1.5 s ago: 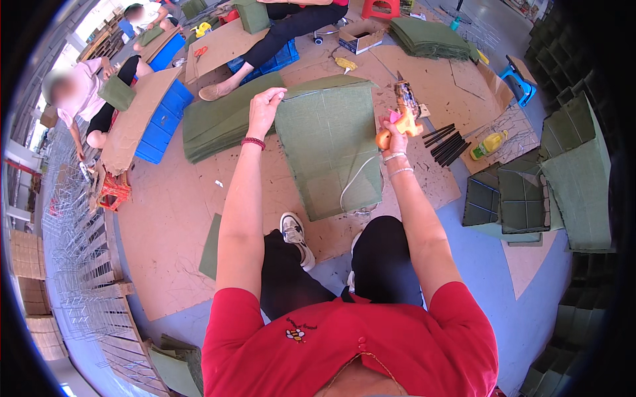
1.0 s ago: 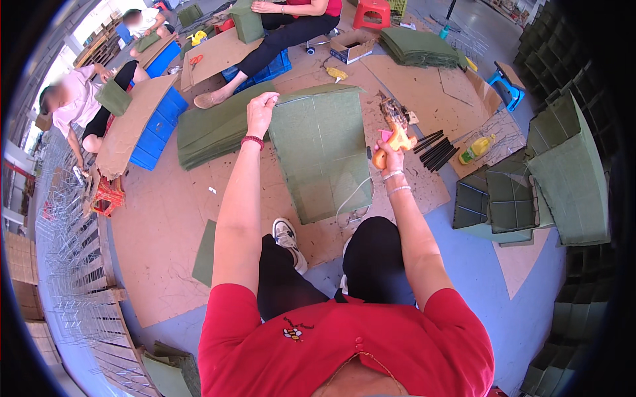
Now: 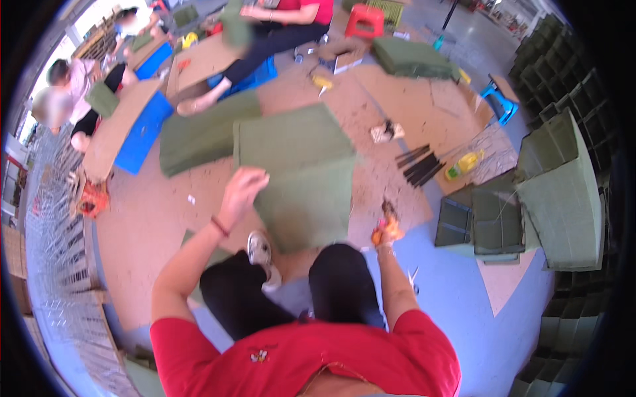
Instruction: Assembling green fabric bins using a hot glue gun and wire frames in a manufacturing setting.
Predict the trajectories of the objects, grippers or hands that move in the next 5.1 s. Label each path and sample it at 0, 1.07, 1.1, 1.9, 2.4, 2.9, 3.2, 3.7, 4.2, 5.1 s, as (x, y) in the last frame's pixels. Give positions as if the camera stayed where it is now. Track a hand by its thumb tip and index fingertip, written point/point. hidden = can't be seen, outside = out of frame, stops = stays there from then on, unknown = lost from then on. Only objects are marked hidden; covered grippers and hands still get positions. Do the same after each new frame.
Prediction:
green fabric bin with closed base: (296, 177) (306, 206) (305, 206) (301, 203) (301, 203) (301, 203) (299, 204) (333, 179) (447, 253) (470, 312)
orange hot glue gun: (390, 222) (377, 217) stops
left hand: (258, 188)/(266, 181) (275, 264)/(285, 253) (275, 263)/(285, 253) (294, 267)/(286, 238) (295, 251)/(290, 227) (312, 241)/(307, 218) (251, 224)/(240, 211) (274, 186)/(283, 185) (416, 237)/(417, 233) (433, 279)/(436, 266)
right hand: (378, 224)/(385, 219) (314, 203)/(315, 176) (297, 221)/(294, 189) (292, 261)/(280, 224) (322, 244)/(313, 208) (334, 234)/(327, 198) (352, 190)/(353, 181) (397, 174)/(388, 170) (486, 274)/(479, 263) (483, 344)/(485, 345)

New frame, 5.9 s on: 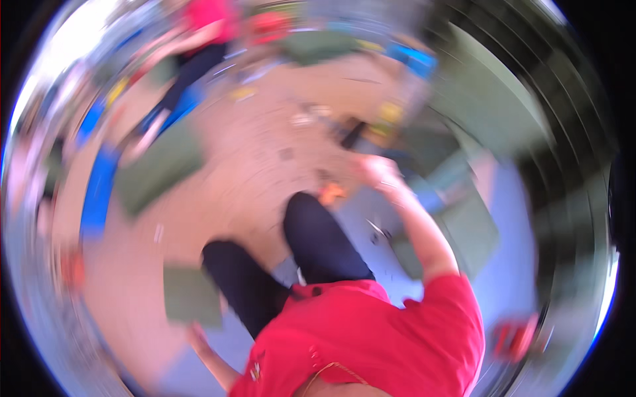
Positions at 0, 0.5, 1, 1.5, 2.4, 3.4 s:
open green fabric wire-frame bin: hidden outside outside outside outside (220, 120)
left hand: (190, 320)/(193, 319) (231, 200)/(229, 206) (223, 324)/(227, 326) outside outside (208, 142)/(199, 125)
right hand: (361, 172)/(362, 169) (455, 264)/(456, 266) (395, 187)/(394, 183) (252, 157)/(249, 151) (301, 168)/(298, 166) (311, 125)/(298, 130)

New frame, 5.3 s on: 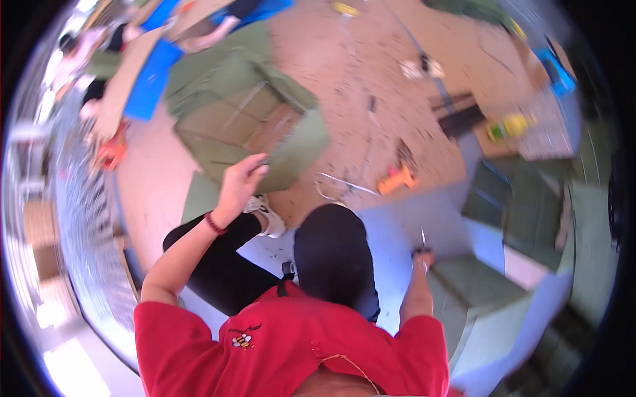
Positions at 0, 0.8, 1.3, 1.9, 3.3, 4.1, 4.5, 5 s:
black-handled scissors: (423, 248) (414, 259) (394, 91) (256, 52) (357, 43) (429, 150) (305, 100) (220, 86)
left hand: (271, 169)/(271, 159) (234, 50)/(233, 53) (230, 51)/(231, 48) (234, 50)/(234, 44) (150, 122)/(147, 119) (208, 101)/(208, 100) (213, 129)/(214, 128) (217, 130)/(212, 114)
right hand: (436, 258)/(446, 258) (413, 258)/(419, 256) (382, 109)/(386, 98) (261, 66)/(274, 50) (353, 65)/(361, 61) (419, 155)/(418, 151) (297, 122)/(316, 105) (226, 102)/(243, 82)

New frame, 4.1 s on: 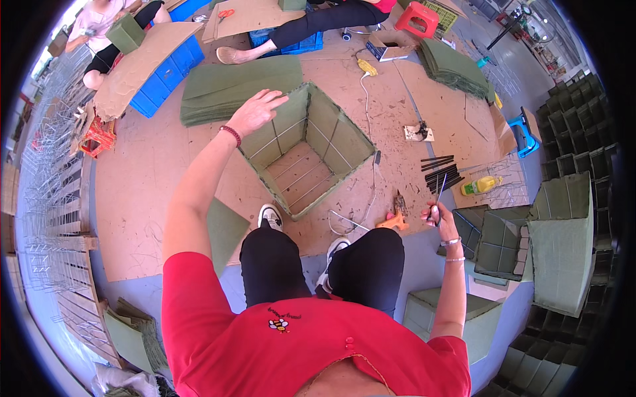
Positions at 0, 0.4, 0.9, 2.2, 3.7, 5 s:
black-handled scissors: (437, 203) (378, 153) (299, 110) (318, 126) (324, 135) (398, 176)
left hand: (268, 117)/(267, 116) (263, 145)/(263, 146) (269, 148)/(270, 131) (263, 137)/(266, 138) (276, 154)/(272, 158) (268, 174)/(258, 169)
right hand: (432, 206)/(427, 203) (373, 168)/(381, 158) (303, 128)/(321, 116) (318, 142)/(331, 132) (318, 148)/(339, 142) (389, 187)/(388, 177)

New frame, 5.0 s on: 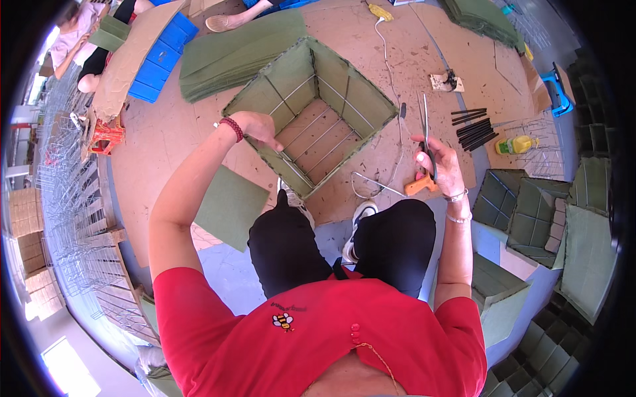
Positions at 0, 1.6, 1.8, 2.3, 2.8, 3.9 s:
black-handled scissors: (426, 142) (405, 176) (425, 178) (448, 209) hidden (435, 246)
left hand: (276, 146)/(265, 140) (285, 153)/(288, 152) (280, 156)/(288, 156) (350, 154)/(359, 141) (351, 159)/(353, 142) (321, 123)/(313, 128)
right hand: (415, 157)/(414, 142) (401, 197)/(403, 174) (417, 199)/(422, 180) (439, 202)/(444, 195) (421, 226)/(421, 232) (434, 253)/(434, 254)

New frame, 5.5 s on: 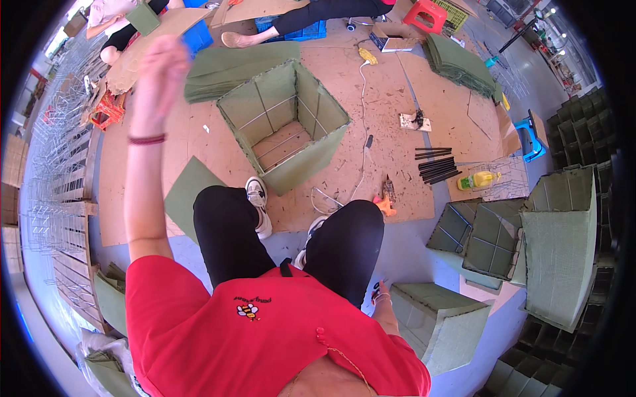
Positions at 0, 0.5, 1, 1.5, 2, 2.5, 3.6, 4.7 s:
open green fabric wire-frame bin: (283, 126) (283, 126) (283, 126) (290, 125) (332, 114) (324, 107) (297, 125) (296, 127)
black-handled scissors: (378, 290) (380, 276) (376, 282) stops
left hand: (170, 54)/(174, 47) (147, 240)/(143, 243) (193, 177)/(181, 168) (204, 185)/(199, 178) (267, 145)/(269, 151) (255, 92)/(255, 94) (280, 138)/(284, 135) (173, 134)/(170, 129)
right hand: (381, 279)/(377, 287) (376, 277)/(379, 281) (383, 149)/(389, 141) (260, 151)/(269, 146) (382, 111)/(390, 122) (397, 131)/(393, 141) (348, 119)/(351, 117) (370, 121)/(361, 123)

